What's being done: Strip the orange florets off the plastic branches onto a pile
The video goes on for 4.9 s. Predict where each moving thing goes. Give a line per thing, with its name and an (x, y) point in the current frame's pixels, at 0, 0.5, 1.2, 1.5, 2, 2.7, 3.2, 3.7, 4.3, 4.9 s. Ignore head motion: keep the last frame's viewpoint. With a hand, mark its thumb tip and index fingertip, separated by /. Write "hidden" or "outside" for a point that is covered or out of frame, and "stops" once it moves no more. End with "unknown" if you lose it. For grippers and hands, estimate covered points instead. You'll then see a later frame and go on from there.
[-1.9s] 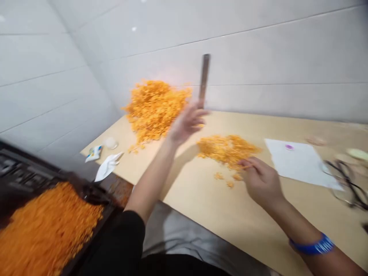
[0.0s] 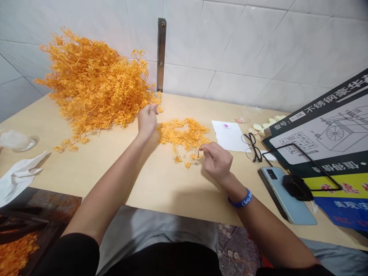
small orange plastic sprig: (200, 152) (207, 140) (188, 156) (188, 155) (202, 138) (200, 143) (198, 146) (205, 164) (206, 153) (218, 144)
left hand: (159, 107)/(162, 115) (179, 117)/(180, 126) (171, 111)/(166, 124) (164, 106)/(165, 118) (174, 114)/(175, 118) (186, 115)/(184, 130) (203, 126)/(197, 139) (188, 110)/(179, 130) (211, 141)/(195, 153) (196, 143)/(193, 152)
right hand: (204, 147)/(197, 151) (210, 135)/(203, 139) (190, 153)/(189, 162) (193, 155)/(191, 163) (205, 137)/(199, 134) (208, 137)/(202, 136) (193, 144)/(196, 151) (200, 147)/(210, 159) (209, 136)/(205, 148) (228, 129)/(221, 144)

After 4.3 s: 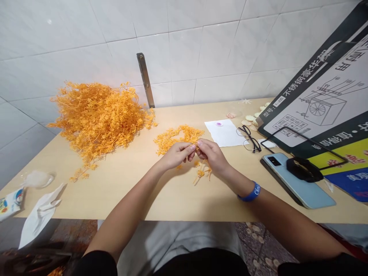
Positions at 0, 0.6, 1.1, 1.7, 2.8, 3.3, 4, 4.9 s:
small orange plastic sprig: (200, 156) (208, 147) (203, 153) (198, 157) (198, 152) (204, 149) (194, 132) hidden
left hand: (199, 146)/(190, 159) (190, 149)/(191, 158) (177, 135)/(184, 129) (199, 146)/(190, 148) (192, 140)/(191, 145) (194, 150)/(185, 156) (202, 131)/(208, 124) outside
right hand: (197, 141)/(199, 153) (211, 132)/(212, 146) (200, 138)/(201, 150) (196, 148)/(206, 159) (194, 142)/(193, 150) (201, 137)/(198, 141) (202, 147)/(195, 150) (201, 142)/(195, 144)

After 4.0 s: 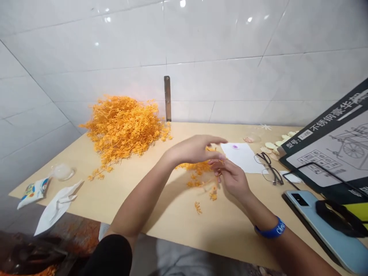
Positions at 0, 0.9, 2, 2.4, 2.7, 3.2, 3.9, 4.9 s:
left hand: (221, 155)/(228, 148) (30, 62)/(83, 64) (139, 106)/(144, 105) (148, 135)/(147, 131) (150, 137)/(151, 137) (143, 142)/(143, 131) (140, 141)/(142, 140) (160, 135)/(163, 134)
right hand: (218, 169)/(210, 171) (217, 164)/(210, 164) (181, 143)/(176, 134) (143, 135)/(144, 137) (144, 129)/(144, 132) (150, 145)/(153, 146) (185, 165)/(186, 170) (167, 162)/(178, 168)

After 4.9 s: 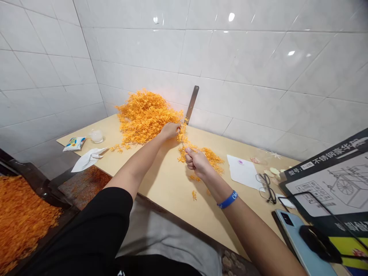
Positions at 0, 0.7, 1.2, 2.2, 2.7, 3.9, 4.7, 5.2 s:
left hand: (178, 130)/(180, 131) (176, 130)/(167, 121) (173, 127)/(167, 123) (180, 129)/(180, 137) (175, 129)/(174, 134) (176, 130)/(181, 129) (170, 131)/(172, 132) (165, 129)/(167, 131)
right hand: (183, 148)/(190, 155) (211, 149)/(201, 150) (184, 144)/(186, 135) (175, 135)/(176, 138) (171, 146)/(174, 153) (176, 142)/(174, 146) (199, 148)/(194, 137) (182, 150)/(183, 159)

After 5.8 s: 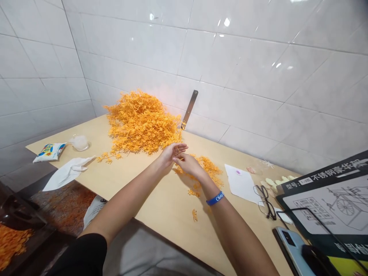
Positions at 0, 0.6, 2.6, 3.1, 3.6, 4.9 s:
long orange plastic branch with florets: hidden hidden (182, 133) (182, 142) (183, 176) (286, 228)
left hand: (179, 144)/(183, 145) (180, 136)/(177, 136) (185, 122)/(187, 124) (179, 115)/(181, 118) (170, 109)/(170, 112) (174, 133)/(176, 130)
right hand: (174, 157)/(175, 161) (175, 148)/(174, 153) (177, 128)/(176, 133) (177, 138)/(180, 141) (182, 170)/(182, 170) (276, 201)/(259, 206)

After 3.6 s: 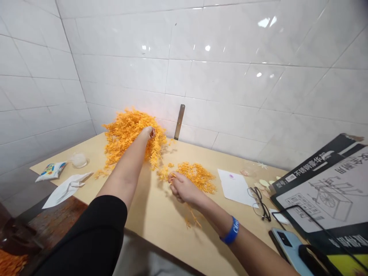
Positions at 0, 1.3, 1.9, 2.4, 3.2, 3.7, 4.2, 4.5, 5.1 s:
long orange plastic branch with florets: (173, 181) (243, 212) (219, 183) (217, 185) (210, 185) (213, 199) (223, 187) (217, 188) (210, 191)
left hand: (161, 122)/(162, 125) (167, 143)/(168, 140) (209, 180)/(213, 175) (204, 185)/(208, 188) (207, 180)/(203, 179) (196, 162)/(189, 164) (200, 170)/(202, 171) (209, 181)/(214, 177) (203, 168)/(199, 183)
right hand: (171, 176)/(172, 176) (233, 190)/(226, 197) (224, 170)/(218, 168) (223, 174)/(213, 176) (197, 187)/(201, 184) (201, 193)/(198, 199) (219, 181)/(216, 181) (213, 183)/(209, 184) (206, 187)/(202, 198)

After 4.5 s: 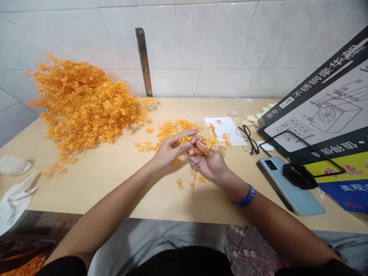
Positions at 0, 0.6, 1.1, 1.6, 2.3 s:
long orange plastic branch with florets: (202, 147) (195, 153) (216, 165) (201, 154) (205, 150)
left hand: (192, 142)/(197, 134) (182, 128)/(181, 147) (167, 131)/(172, 129) (188, 137)/(186, 145) (175, 134)/(180, 136)
right hand: (197, 143)/(193, 144) (188, 152)/(187, 164) (202, 148)/(199, 161) (200, 143)/(198, 156) (196, 153)/(204, 167)

